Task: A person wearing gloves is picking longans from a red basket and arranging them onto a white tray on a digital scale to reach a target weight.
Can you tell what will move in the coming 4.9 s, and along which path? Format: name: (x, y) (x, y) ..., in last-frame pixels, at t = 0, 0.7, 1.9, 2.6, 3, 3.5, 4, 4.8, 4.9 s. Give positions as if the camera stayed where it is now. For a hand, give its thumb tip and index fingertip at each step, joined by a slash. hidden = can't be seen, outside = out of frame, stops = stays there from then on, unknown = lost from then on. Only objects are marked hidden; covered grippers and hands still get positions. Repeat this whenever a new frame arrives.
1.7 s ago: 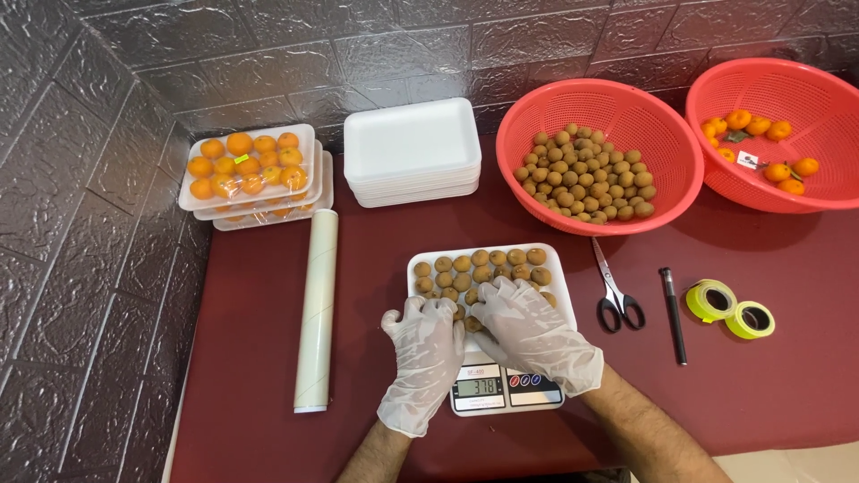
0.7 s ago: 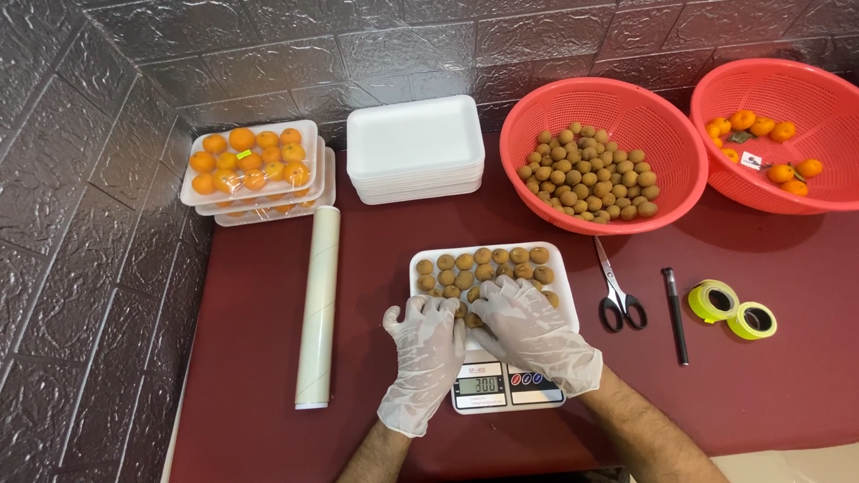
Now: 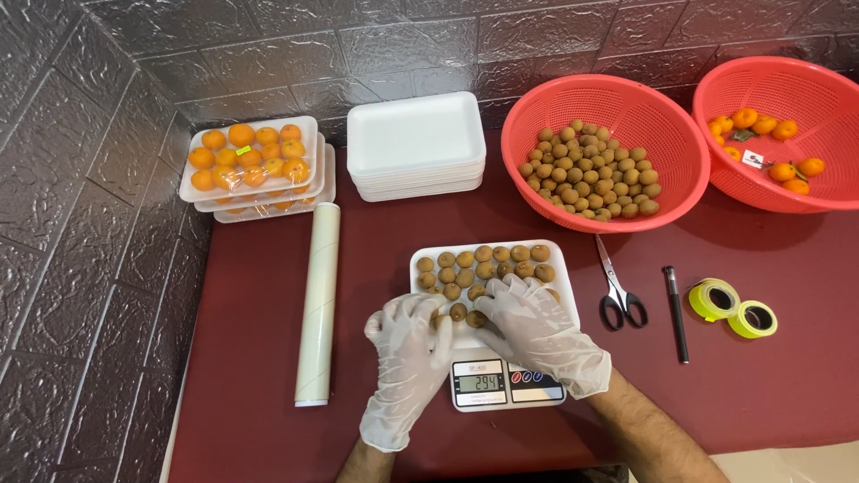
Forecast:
left hand: (446, 318)/(447, 306) (461, 299)/(460, 284) (548, 179)/(546, 170) (553, 161)/(562, 159) (561, 163)/(566, 165) (561, 161)/(560, 166) (566, 166)/(566, 171) (570, 148)/(576, 149) (576, 140)/(578, 139)
right hand: (472, 330)/(487, 312) (508, 298)/(521, 297) (620, 183)/(623, 172) (606, 165)/(599, 158) (578, 179)/(569, 166) (582, 178)/(585, 163) (582, 190)/(584, 180) (571, 181)/(580, 170) (575, 174)/(581, 162)

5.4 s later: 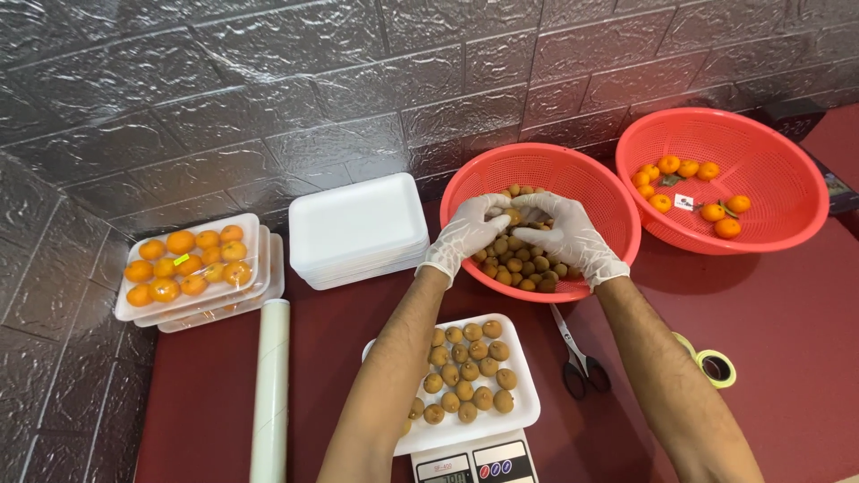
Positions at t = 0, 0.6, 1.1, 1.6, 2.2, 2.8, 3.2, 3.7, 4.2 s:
round brown longan: (513, 216) (442, 322) outside outside (328, 475) stops
left hand: (512, 220)/(516, 202) (476, 283)/(479, 257) (406, 398)/(411, 379) (402, 437)/(396, 414) (402, 434)/(395, 414) (401, 426)/(400, 398) (398, 426)/(397, 397) (376, 425)/(380, 405) (376, 421)/(380, 397)
right hand: (509, 236)/(512, 206) (476, 295)/(481, 261) (431, 398)/(428, 373) (425, 442)/(429, 421) (424, 430)/(430, 417) (439, 420)/(438, 387) (434, 429)/(439, 391) (419, 381)/(429, 375) (432, 388)/(436, 383)

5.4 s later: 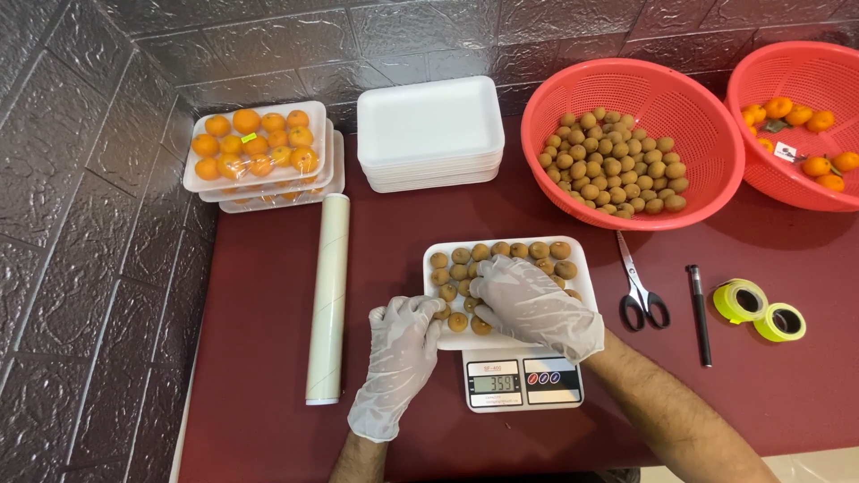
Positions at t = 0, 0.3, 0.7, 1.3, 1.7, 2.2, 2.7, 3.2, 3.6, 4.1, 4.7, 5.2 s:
round brown longan: (458, 321) (458, 321) (458, 321) (458, 321) (458, 321) (458, 321) (458, 321) (458, 321) (458, 321) hidden hidden (438, 328)
left hand: (436, 323)/(443, 311) (438, 323)/(442, 311) (439, 320)/(450, 308) (442, 315)/(453, 308) (449, 312)/(450, 307) (450, 313)/(450, 306) (449, 312)/(446, 307) (443, 304)/(442, 298) (453, 310)/(448, 305) (462, 316)/(450, 309) (463, 315)/(451, 304) (451, 339)/(442, 325)
right hand: (476, 307)/(480, 297) (479, 309)/(488, 301) (478, 307)/(483, 300) (486, 303)/(490, 304) (513, 294)/(524, 295) (496, 303)/(511, 295) (500, 301)/(512, 289) (487, 276)/(500, 277) (487, 285)/(501, 286) (483, 292)/(492, 271) (483, 285)/(481, 261) (500, 272)/(498, 262)

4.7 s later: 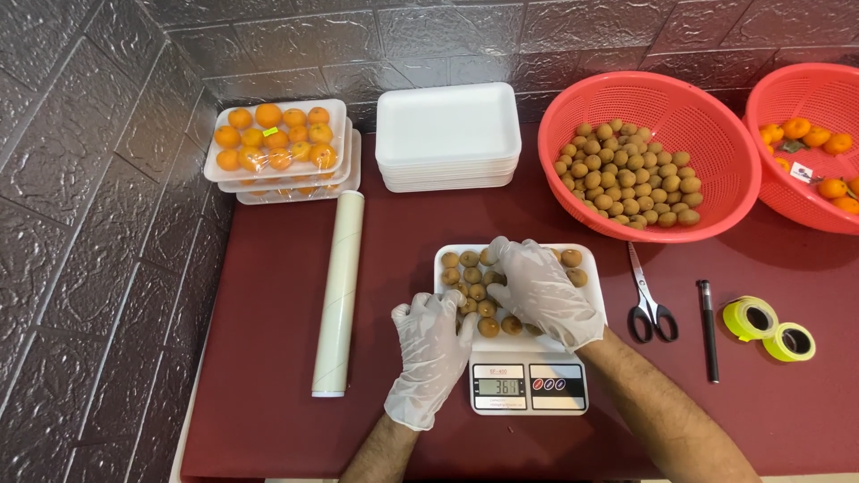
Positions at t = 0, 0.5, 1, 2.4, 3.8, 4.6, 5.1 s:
left hand: (473, 316)/(462, 305) (460, 340)/(452, 325) (448, 320)/(467, 311) (468, 336)/(457, 321) (469, 289)/(465, 273) (545, 231)/(543, 218) (586, 149)/(588, 151)
right hand: (495, 288)/(495, 264) (514, 275)/(512, 265) (494, 307)/(494, 312) (502, 301)/(500, 296) (577, 274)/(581, 269) (638, 235)/(642, 221) (639, 170)/(631, 162)

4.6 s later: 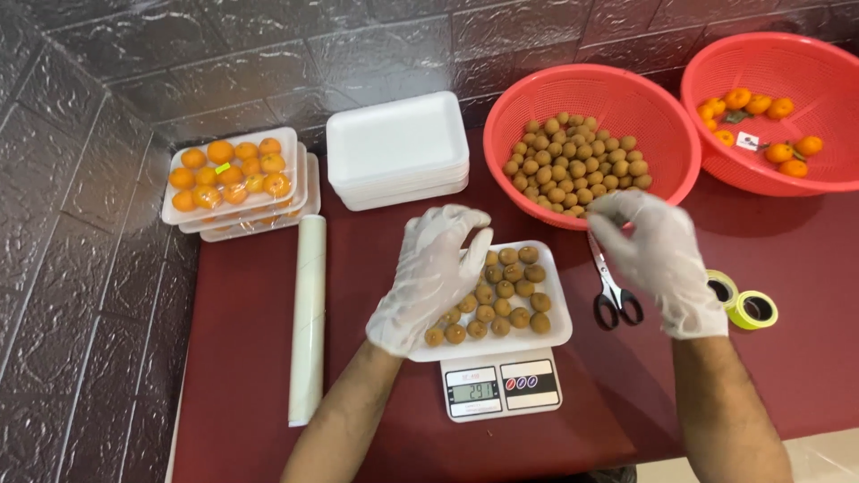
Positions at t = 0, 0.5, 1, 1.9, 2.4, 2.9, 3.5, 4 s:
round brown longan: hidden hidden hidden hidden hidden (599, 157) (509, 217) (423, 307)
left hand: (492, 237)/(489, 224) (535, 148)/(539, 150) (530, 160)/(539, 160) (556, 175)/(554, 175) (557, 173)/(557, 176) (582, 148)/(595, 139) (506, 232)/(508, 181) (423, 319)/(426, 289)
right hand: (588, 227)/(591, 213) (590, 162)/(582, 155) (565, 166)/(556, 161) (642, 179)/(632, 179) (622, 166)/(624, 164) (606, 168)/(604, 157) (510, 234)/(507, 202) (424, 322)/(419, 300)

